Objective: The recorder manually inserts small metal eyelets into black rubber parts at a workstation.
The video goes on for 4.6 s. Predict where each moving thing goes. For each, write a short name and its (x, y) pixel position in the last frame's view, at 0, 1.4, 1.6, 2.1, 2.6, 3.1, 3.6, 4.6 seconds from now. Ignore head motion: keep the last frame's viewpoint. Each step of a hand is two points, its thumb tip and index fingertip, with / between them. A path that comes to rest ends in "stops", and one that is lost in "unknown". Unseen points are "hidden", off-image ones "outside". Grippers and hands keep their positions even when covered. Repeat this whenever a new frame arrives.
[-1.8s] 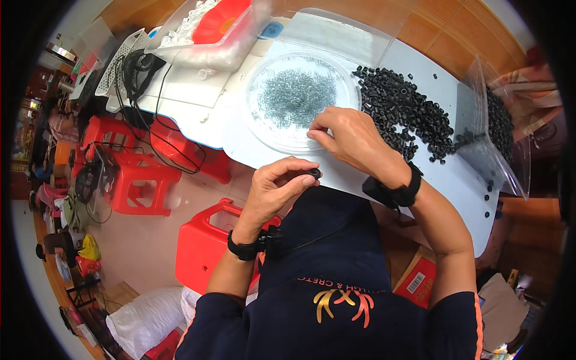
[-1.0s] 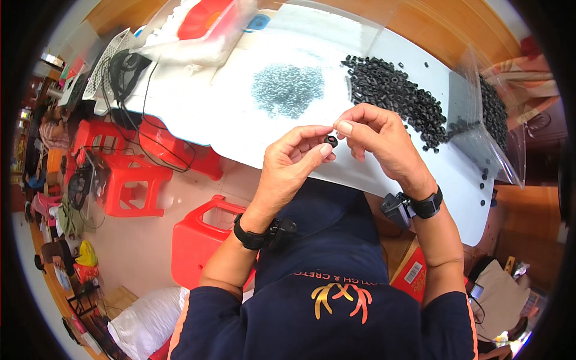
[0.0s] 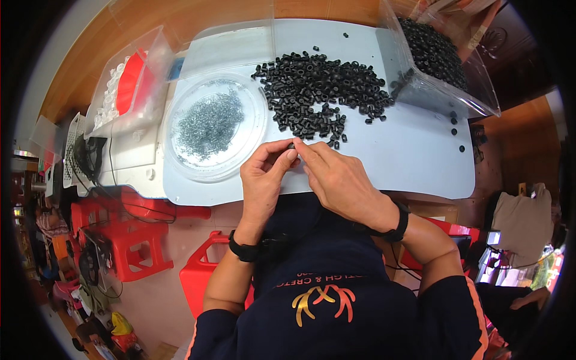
black cylindrical part: (292, 147) (317, 153) (314, 153) (314, 152) (312, 152) (316, 155) (331, 169) hidden
small black plug: hidden (330, 138) (326, 141) (323, 144) (315, 151) (324, 152) hidden hidden
left hand: (291, 152)/(290, 141) (315, 163)/(317, 142) (312, 163)/(313, 143) (309, 160)/(309, 143) (311, 159)/(313, 142) (317, 167)/(317, 147) (329, 174)/(335, 155) (292, 159)/(293, 138)
right hand: (314, 168)/(303, 139) (340, 140)/(330, 130) (334, 139)/(326, 132) (332, 147)/(325, 135) (327, 155)/(320, 146) (329, 152)/(322, 146) (339, 160)/(322, 160) (377, 110)/(373, 104)

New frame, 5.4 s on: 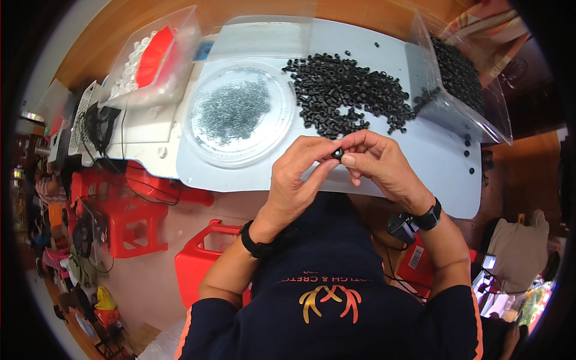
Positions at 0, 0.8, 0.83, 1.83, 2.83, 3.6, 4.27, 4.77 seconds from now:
black cylindrical part: (337, 154) (260, 181) (259, 182) (284, 150) (318, 161) (318, 155) (341, 161) (336, 159)
small metal piece: hidden hidden hidden (299, 144) (319, 160) (320, 154) (342, 161) (338, 158)
small black plug: hidden hidden hidden hidden hidden (365, 115) (348, 136) (352, 136)
left hand: (330, 162)/(336, 141) (258, 188)/(256, 171) (257, 189)/(255, 171) (287, 159)/(285, 139) (313, 166)/(316, 155) (317, 164)/(319, 149) (338, 172)/(343, 152) (337, 169)/(339, 152)
right hand: (347, 156)/(339, 146) (260, 148)/(256, 144) (258, 147)/(251, 142) (307, 142)/(299, 137) (338, 171)/(332, 152) (370, 119)/(367, 115) (353, 140)/(350, 131) (357, 141)/(351, 130)

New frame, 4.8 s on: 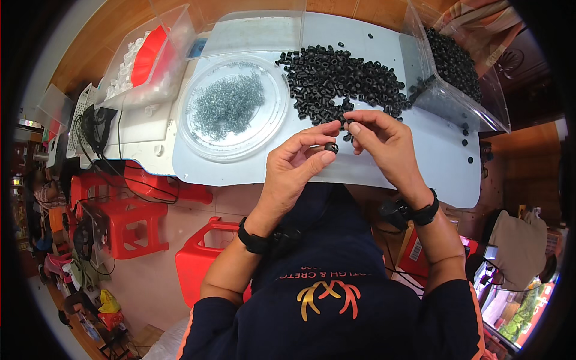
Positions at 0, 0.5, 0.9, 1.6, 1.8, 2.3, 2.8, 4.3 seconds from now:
black cylindrical part: (331, 148) (333, 149) (332, 145) (334, 141) (336, 142) (337, 143) (336, 143) (350, 148)
small black plug: (347, 125) (344, 138) (340, 143) (340, 138) (344, 138) (344, 142) (343, 144) hidden
left hand: (333, 159)/(335, 141) (332, 158)/(334, 140) (329, 154)/(333, 138) (334, 150)/(337, 134) (336, 152)/(337, 135) (337, 153)/(340, 135) (336, 153)/(339, 137) (351, 155)/(359, 137)
right hand: (352, 129)/(346, 119) (349, 139)/(347, 133) (347, 146)/(341, 136) (346, 139)/(345, 136) (351, 135)/(348, 137) (349, 142)/(347, 140) (349, 140)/(345, 143) (363, 135)/(352, 155)

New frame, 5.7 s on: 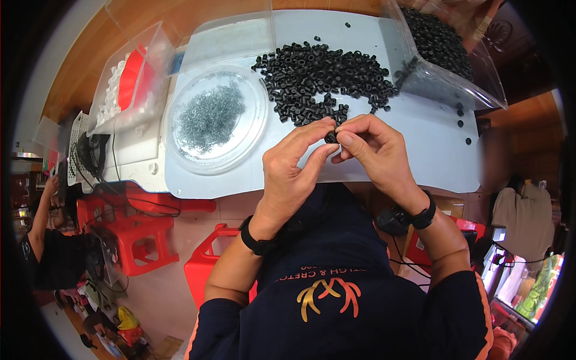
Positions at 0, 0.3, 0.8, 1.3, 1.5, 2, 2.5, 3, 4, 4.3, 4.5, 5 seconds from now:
black cylindrical part: (331, 138) (333, 136) (340, 144) (337, 144) (340, 153) (347, 162) (331, 149) (305, 146) (289, 144) (299, 145) stops
left hand: (331, 147)/(331, 130) (332, 146)/(332, 126) (339, 152)/(340, 135) (336, 151)/(339, 134) (338, 159)/(343, 139) (342, 172)/(348, 151) (332, 158)/(331, 140) (306, 154)/(307, 137) (287, 149)/(287, 137) (291, 147)/(296, 136) stops
right hand: (345, 133)/(340, 134) (343, 128)/(339, 137) (341, 135)/(355, 142) (339, 136)/(347, 147) (346, 134)/(342, 157) (360, 138)/(331, 159) (346, 127)/(326, 149) (315, 139)/(313, 144) (303, 150)/(301, 143) (310, 149)/(304, 141) (316, 146)/(309, 139) (321, 143)/(316, 137)

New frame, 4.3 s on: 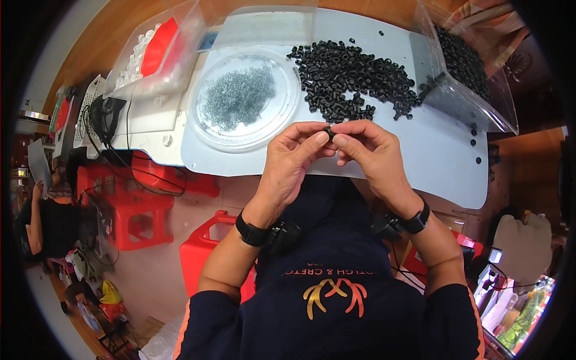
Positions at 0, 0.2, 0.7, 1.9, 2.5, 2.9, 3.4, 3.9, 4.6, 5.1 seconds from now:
black cylindrical part: (328, 134) (332, 134) (332, 136) (328, 137) (323, 134) (319, 133) (319, 137) (316, 139) (331, 132) (331, 130)
left hand: (320, 135)/(326, 126) (322, 135)/(328, 126) (321, 136)/(328, 128) (325, 141)/(326, 129) (317, 137)/(318, 125) (317, 138)/(318, 127) (317, 143)/(318, 132) (312, 144)/(315, 135) (325, 134)/(330, 122) (324, 134)/(328, 122)
right hand: (339, 139)/(334, 131) (346, 137)/(340, 129) (351, 135)/(345, 129) (340, 138)/(337, 140) (333, 137)/(332, 139) (329, 136)/(330, 139) (326, 139)/(327, 143) (322, 145)/(327, 138) (345, 138)/(342, 128) (343, 138)/(343, 128)

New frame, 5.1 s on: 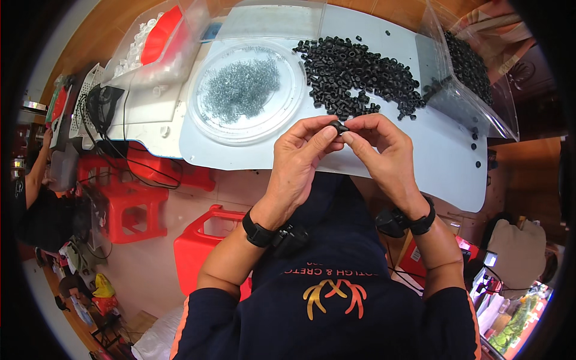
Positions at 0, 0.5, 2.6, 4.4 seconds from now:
left hand: (330, 131)/(335, 118) (331, 133)/(335, 120) (332, 152)/(340, 130) (325, 147)/(334, 138)
right hand: (349, 136)/(349, 126) (352, 130)/(349, 128) (443, 105)/(432, 83) (370, 108)/(371, 100)

